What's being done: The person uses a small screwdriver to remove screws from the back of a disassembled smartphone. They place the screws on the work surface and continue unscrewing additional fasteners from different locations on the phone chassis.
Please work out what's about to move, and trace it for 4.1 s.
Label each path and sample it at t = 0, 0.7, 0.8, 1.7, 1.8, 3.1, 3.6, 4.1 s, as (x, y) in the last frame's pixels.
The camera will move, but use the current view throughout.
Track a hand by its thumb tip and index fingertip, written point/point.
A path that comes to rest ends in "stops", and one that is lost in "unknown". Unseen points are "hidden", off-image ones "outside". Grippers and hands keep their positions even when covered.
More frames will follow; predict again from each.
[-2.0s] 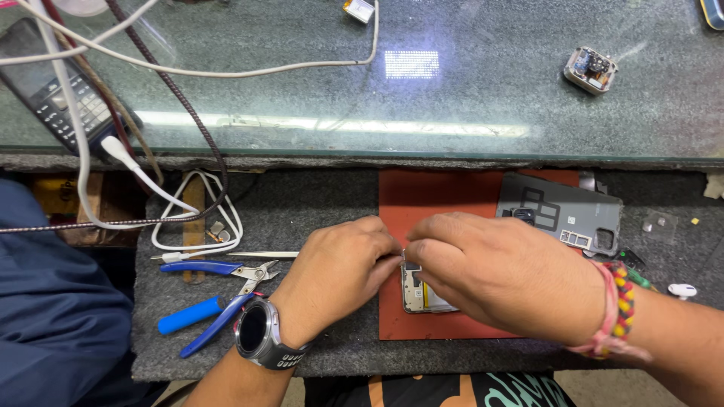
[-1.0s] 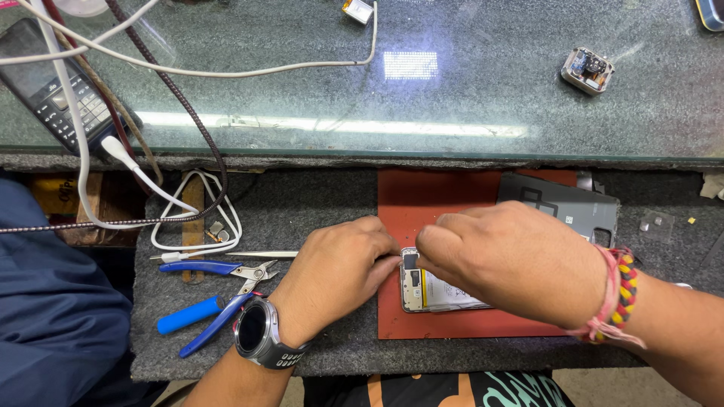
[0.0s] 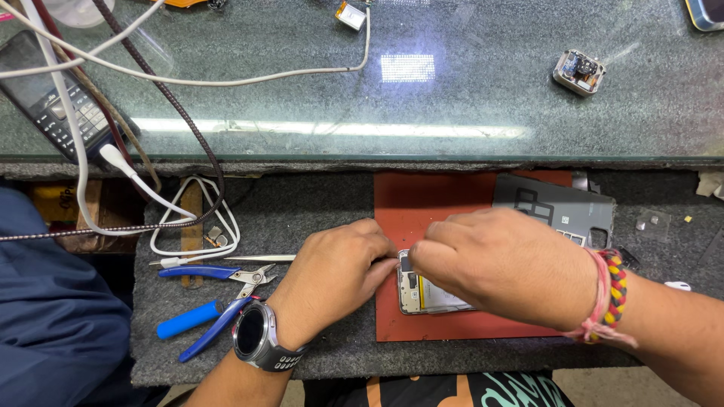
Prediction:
left hand: (394, 266)/(387, 260) (392, 268)/(388, 258) (394, 269)/(387, 261) (394, 267)/(391, 257) (393, 267)/(388, 260) (368, 267)/(362, 252) (373, 269)/(365, 261) (357, 258)/(350, 248)
right hand: (439, 276)/(441, 264) (439, 278)/(425, 261) (429, 275)/(444, 262) (437, 270)/(427, 244) (439, 276)/(421, 251) unknown

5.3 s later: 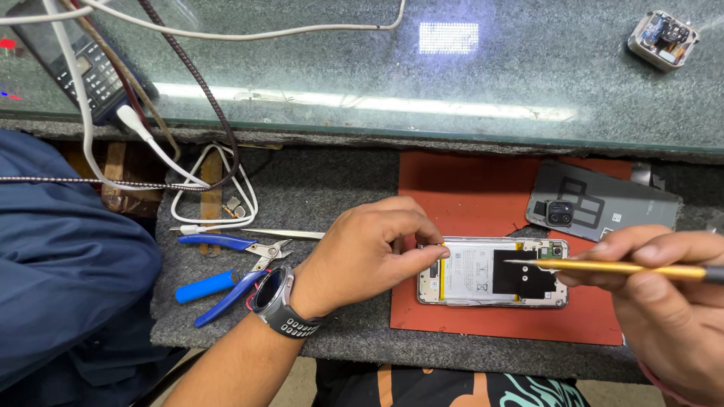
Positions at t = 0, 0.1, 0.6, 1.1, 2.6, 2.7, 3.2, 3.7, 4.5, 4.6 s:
gold precision screwdriver with black cap: (628, 268) (586, 283) (532, 287) (539, 287) (514, 294) (505, 297) (485, 302) stops
left hand: (439, 255)/(434, 246) (440, 260)/(437, 252) (448, 276)/(447, 265) (447, 276)/(444, 267) (419, 257)/(429, 241) stops
right hand: (638, 278)/(642, 257) (590, 296)/(597, 273) (527, 298)/(530, 281) (534, 297)/(539, 278) (509, 304)/(511, 287) (501, 307)/(502, 289) (481, 312)/(483, 298) stops

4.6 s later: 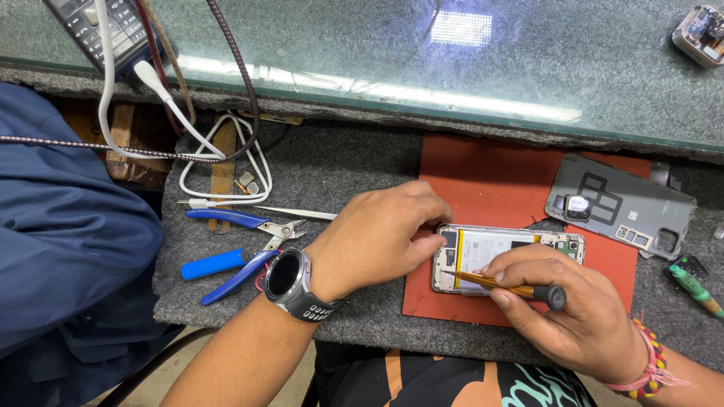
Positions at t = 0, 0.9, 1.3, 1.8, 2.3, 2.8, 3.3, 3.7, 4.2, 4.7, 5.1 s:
gold precision screwdriver with black cap: (506, 285) (486, 286) hidden hidden hidden hidden hidden hidden (620, 253) (698, 247) outside
right hand: (498, 296)/(502, 280) (480, 312)/(485, 288) (471, 303)/(479, 283) (480, 308)/(469, 285) (483, 313)/(472, 293) (482, 312)/(470, 291) (484, 313)/(475, 291) (485, 309)/(463, 283) (607, 266)/(647, 222) (694, 248)/outside outside

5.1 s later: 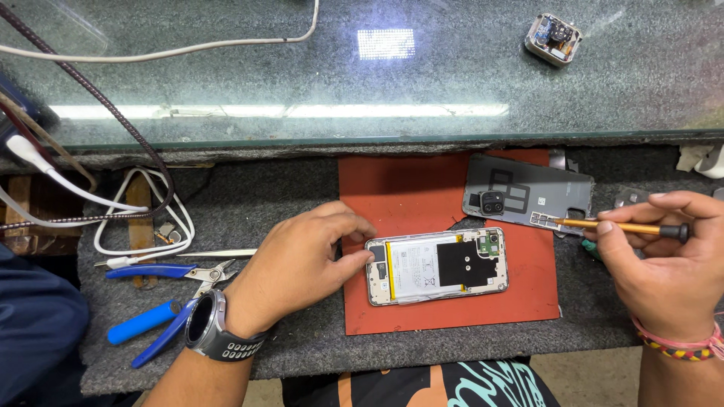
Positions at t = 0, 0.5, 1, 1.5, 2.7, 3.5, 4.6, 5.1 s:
gold precision screwdriver with black cap: (617, 226) (607, 235) (480, 258) (475, 262) (458, 252) (459, 258) (419, 310) (420, 308)
left hand: (365, 258)/(367, 237) (368, 255)/(372, 233) (393, 287)/(398, 258) (390, 281)/(393, 266) (383, 259)/(386, 240) (381, 258)/(384, 247) (366, 266)/(379, 235) (365, 264)/(378, 237)
right hand: (609, 223)/(657, 205) (601, 232)/(641, 219) (489, 257)/(507, 242) (484, 261)/(503, 247) (462, 260)/(484, 247) (461, 269)/(484, 252) (420, 326)/(434, 315) (421, 322)/(437, 313)

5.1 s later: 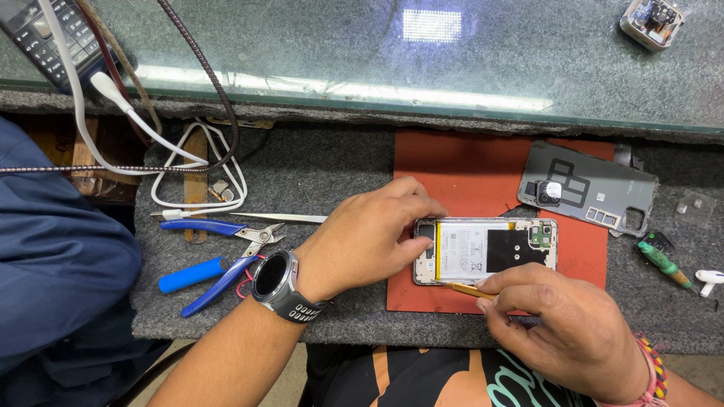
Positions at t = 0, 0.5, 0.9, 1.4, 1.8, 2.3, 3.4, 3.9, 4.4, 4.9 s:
gold precision screwdriver with black cap: (483, 295) (482, 295) (482, 295) (474, 297) (462, 297) (458, 297) (449, 296) (447, 301) stops
right hand: (481, 309)/(503, 302) (481, 309)/(503, 302) (479, 310)/(501, 302) (472, 315)/(492, 307) (471, 332)/(477, 317) (470, 335)/(467, 318) (482, 357)/(471, 342) (468, 354)/(461, 332) (455, 355)/(457, 335) (467, 353)/(459, 331)

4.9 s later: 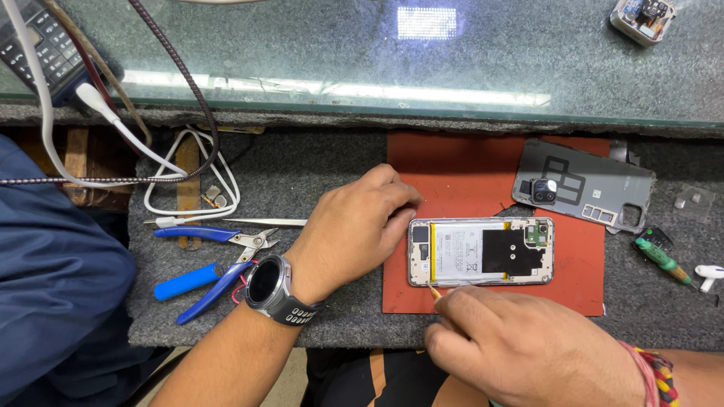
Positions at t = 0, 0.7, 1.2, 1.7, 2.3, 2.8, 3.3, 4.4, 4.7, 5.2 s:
gold precision screwdriver with black cap: (439, 300) (604, 240) (617, 209) (578, 264) (562, 268) (557, 267) (554, 269) (629, 280) (643, 286) (646, 292)
left hand: (411, 213)/(413, 203) (414, 213)/(415, 204) (418, 209)/(420, 201) (456, 251)/(461, 225) (453, 258)/(458, 246) (452, 258)/(457, 244) (451, 257)/(455, 244) (441, 242)/(447, 216) (435, 237)/(442, 210) (435, 238)/(441, 213)
right hand: (460, 351)/(452, 329) (571, 246)/(596, 237) (596, 205)/(647, 192) (573, 263)/(622, 247) (553, 271)/(598, 253) (545, 270)/(592, 251) (542, 271)/(590, 252) (604, 280)/(643, 279) (618, 293)/(653, 284) (623, 298)/(655, 287)

